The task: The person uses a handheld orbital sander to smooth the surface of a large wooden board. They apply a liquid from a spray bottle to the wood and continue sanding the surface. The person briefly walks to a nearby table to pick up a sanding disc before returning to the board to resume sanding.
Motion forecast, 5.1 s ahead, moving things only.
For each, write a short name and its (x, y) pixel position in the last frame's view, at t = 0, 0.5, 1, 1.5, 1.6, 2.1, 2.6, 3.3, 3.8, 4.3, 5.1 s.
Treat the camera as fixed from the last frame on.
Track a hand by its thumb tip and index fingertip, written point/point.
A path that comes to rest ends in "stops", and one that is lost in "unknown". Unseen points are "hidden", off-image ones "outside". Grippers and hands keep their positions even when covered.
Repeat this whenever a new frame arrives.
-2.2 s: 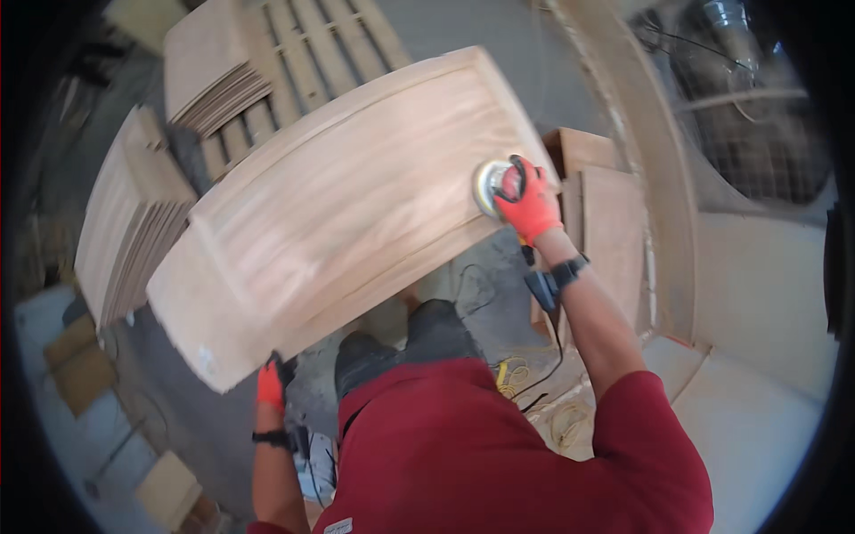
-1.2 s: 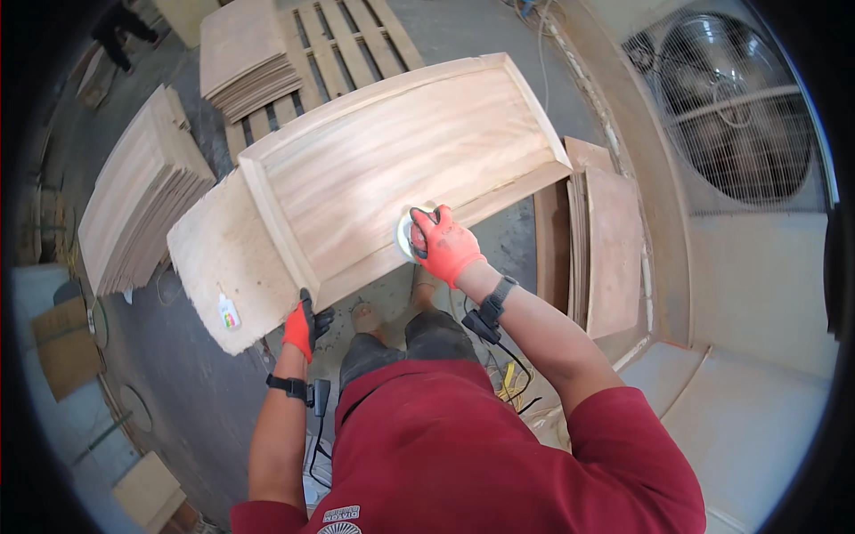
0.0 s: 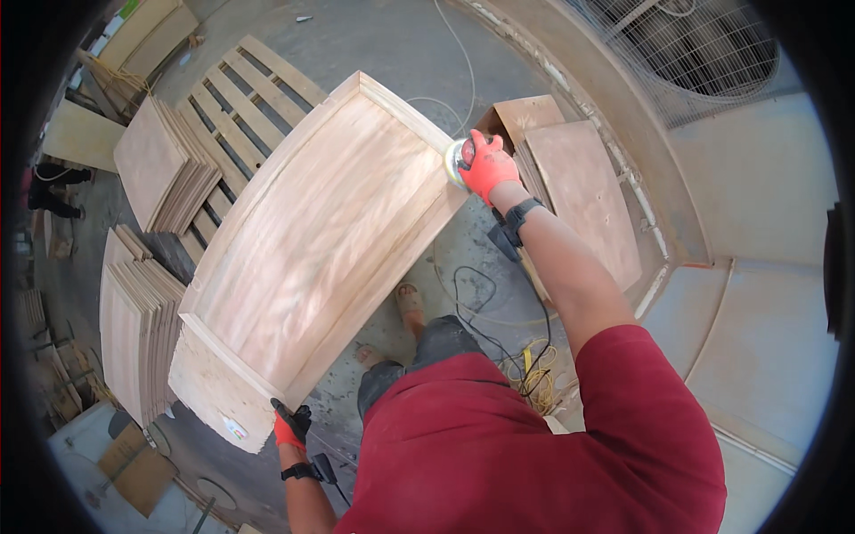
handheld orbital sander: (464, 160) (473, 161) (425, 200) (452, 186) (436, 196) (388, 239) (288, 375) (367, 241) (404, 119) (364, 84) (291, 330)
left hand: (269, 399)/(293, 399) (268, 401)/(292, 401) (266, 399)/(293, 402) (267, 401)/(295, 404) (267, 401)/(295, 405) (277, 398)/(298, 397) (277, 398)/(301, 386) (286, 393)/(310, 386) (283, 403)/(309, 408) (294, 406)/(311, 404) (331, 422)/(336, 411)
right hand: (459, 171)/(468, 137) (465, 175)/(476, 143) (432, 209)/(435, 172) (452, 199)/(457, 162) (443, 202)/(445, 166) (395, 255)/(383, 217) (305, 385)/(276, 370) (373, 255)/(366, 213) (403, 124)/(415, 93) (356, 91)/(357, 69) (297, 339)/(273, 312)

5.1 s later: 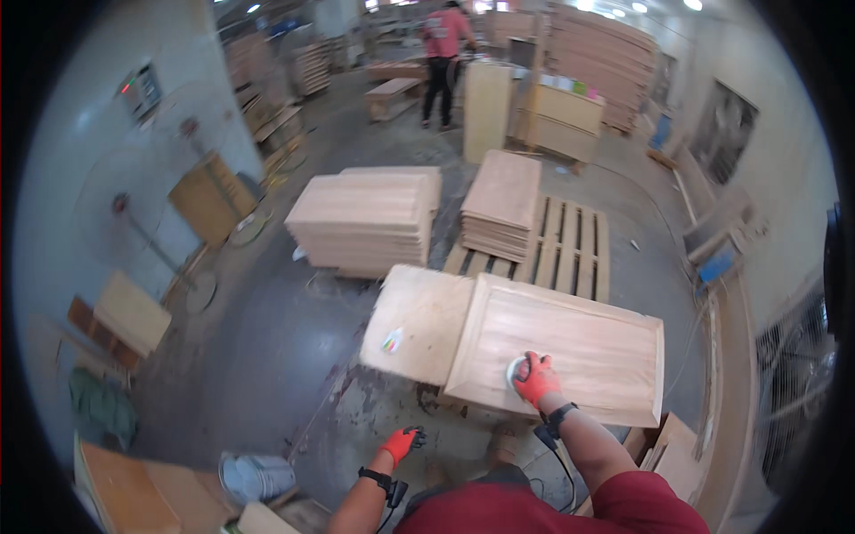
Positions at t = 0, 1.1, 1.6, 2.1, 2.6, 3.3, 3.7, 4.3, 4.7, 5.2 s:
handheld orbital sander: (522, 372) (381, 485) (345, 469) (329, 455) (307, 496) (301, 521) outside outside outside outside
light blue sanding disc: hidden hidden (361, 477) (270, 483) (247, 475) stops
left hand: (416, 428)/(423, 430) (363, 502)/(375, 493) (359, 513)/(353, 501) (243, 520)/(249, 521) outside outside stops
right hand: (518, 379)/(530, 355) (395, 495)/(360, 467) (347, 472)/(327, 449) (320, 438)/(315, 443) (288, 485)/(295, 480) (278, 513)/(287, 503) (278, 529)/(284, 515) (295, 531)/(300, 520) outside/(298, 525) outside/(297, 528)

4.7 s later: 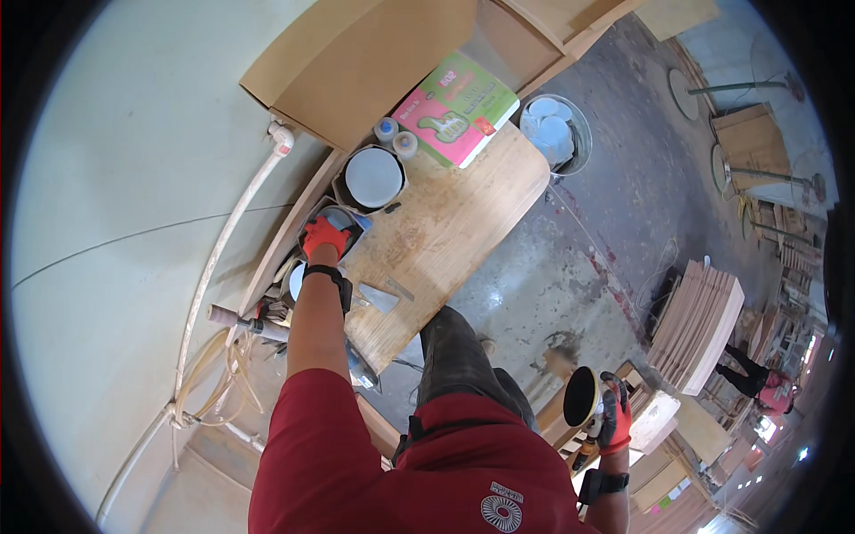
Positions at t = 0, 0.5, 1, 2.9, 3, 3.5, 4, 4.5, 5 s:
handheld orbital sander: (588, 402) (585, 399) (581, 400) (546, 472) (555, 476) (548, 508) (556, 519) outside (578, 532)
light blue sanding disc: (337, 220) (336, 221) (335, 220) (508, 286) (569, 356) (569, 494) (574, 515) (591, 525) (589, 530)
left hand: (349, 234)/(317, 218) (350, 235)/(319, 219) (344, 235)/(319, 218) (507, 256)/(504, 247) (565, 333)/(577, 327) (584, 479)/(581, 471) (573, 512)/(559, 512) (605, 517)/(587, 515) (596, 523)/(579, 523)
right hand: (608, 393)/(608, 377) (606, 389)/(604, 372) (604, 387)/(600, 373) (558, 475)/(558, 463) (565, 481)/(565, 468) (552, 513)/(556, 501) (555, 524)/(560, 516) outside (569, 532)/outside

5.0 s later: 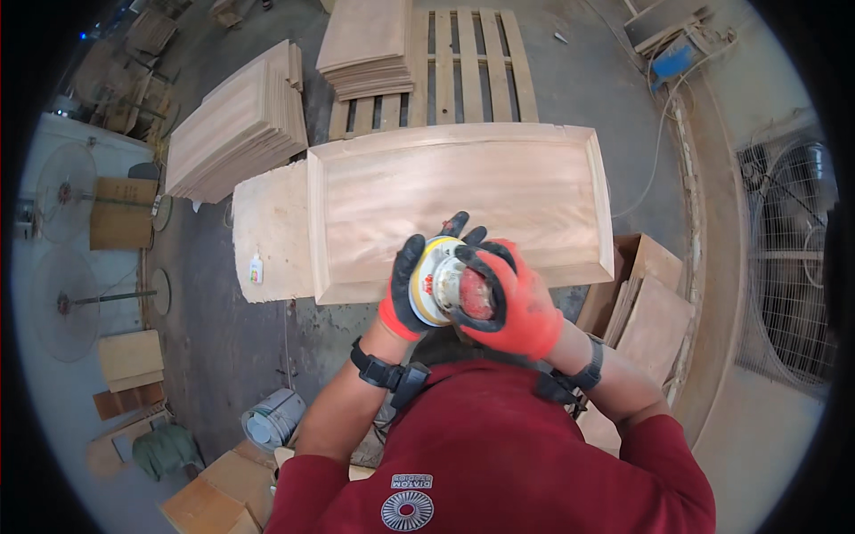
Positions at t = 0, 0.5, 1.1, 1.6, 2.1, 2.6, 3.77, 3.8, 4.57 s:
handheld orbital sander: (452, 284) (523, 276) (473, 264) (345, 280) (433, 267) (567, 255) (558, 262) (558, 262) (594, 187)
left hand: (409, 233)/(463, 219) (339, 306)/(356, 310) (304, 285)/(333, 297) (305, 280)/(339, 297) (325, 288)/(340, 305) (316, 287)/(325, 310) (329, 261)/(304, 237) (328, 261)/(303, 237) (343, 280)/(311, 244)
right hand: (461, 319)/(470, 253) (524, 293)/(540, 251) (468, 277)/(491, 246) (347, 297)/(347, 262) (429, 281)/(449, 249) (560, 263)/(587, 245) (562, 275)/(581, 253) (559, 276)/(577, 252) (590, 195)/(608, 176)

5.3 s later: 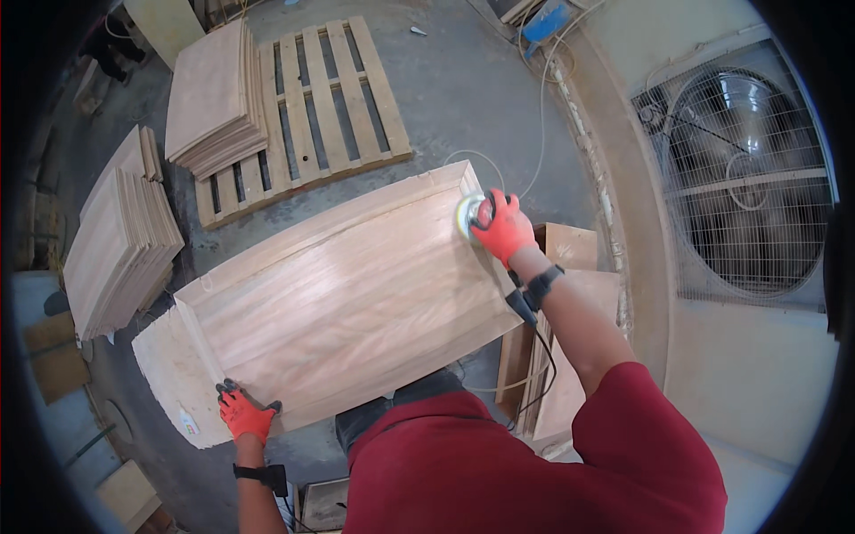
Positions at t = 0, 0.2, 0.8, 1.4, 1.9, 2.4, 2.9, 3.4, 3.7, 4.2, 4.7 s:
handheld orbital sander: (476, 216) (470, 180) (402, 188) (386, 225) (487, 233) (459, 186) (303, 224) (209, 277) (178, 297) (225, 392) (190, 323)
left hand: (278, 408)/(226, 383) (275, 407)/(227, 382) (274, 407)/(229, 382) (274, 407)/(227, 383) (273, 406)/(228, 382) (278, 404)/(231, 382) (285, 400)/(232, 377) (287, 407)/(241, 376) (289, 412)/(253, 383) (239, 427)/(244, 419) (261, 421)/(270, 424)
right hand: (476, 223)/(493, 191) (467, 186)/(485, 160) (408, 189)/(419, 169) (397, 226)/(402, 197) (486, 243)/(502, 213) (453, 189)/(472, 165) (305, 228)/(316, 201) (208, 281)/(211, 254) (179, 298)/(178, 276) (237, 402)/(218, 386) (197, 332)/(189, 311)

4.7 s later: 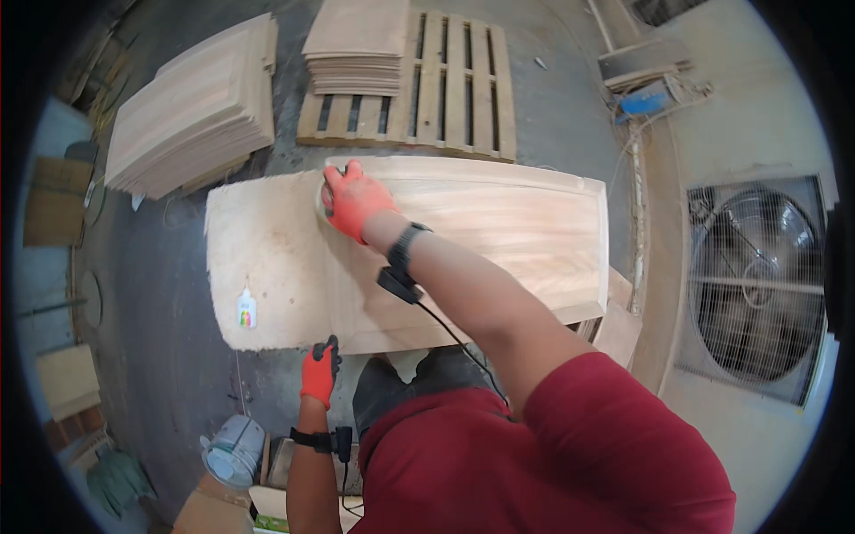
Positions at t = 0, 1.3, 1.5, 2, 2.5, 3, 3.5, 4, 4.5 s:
handheld orbital sander: (331, 198) (500, 187) (412, 186) (405, 207) (586, 223) (522, 226) (338, 261) (527, 249) (592, 269)
left hand: (328, 342)/(335, 349) (326, 334)/(332, 344) (337, 333)/(339, 341) (336, 330)/(339, 338) (311, 329)/(323, 343) (320, 333)/(327, 336) (332, 323)/(334, 327) (311, 322)/(323, 333) (309, 325)/(324, 337)
right hand: (336, 209)/(336, 185) (500, 191)/(515, 174) (412, 191)/(425, 169) (411, 214)/(418, 190) (587, 225)/(599, 215) (521, 233)/(537, 211) (351, 271)/(349, 245) (525, 257)/(538, 237) (586, 272)/(605, 257)

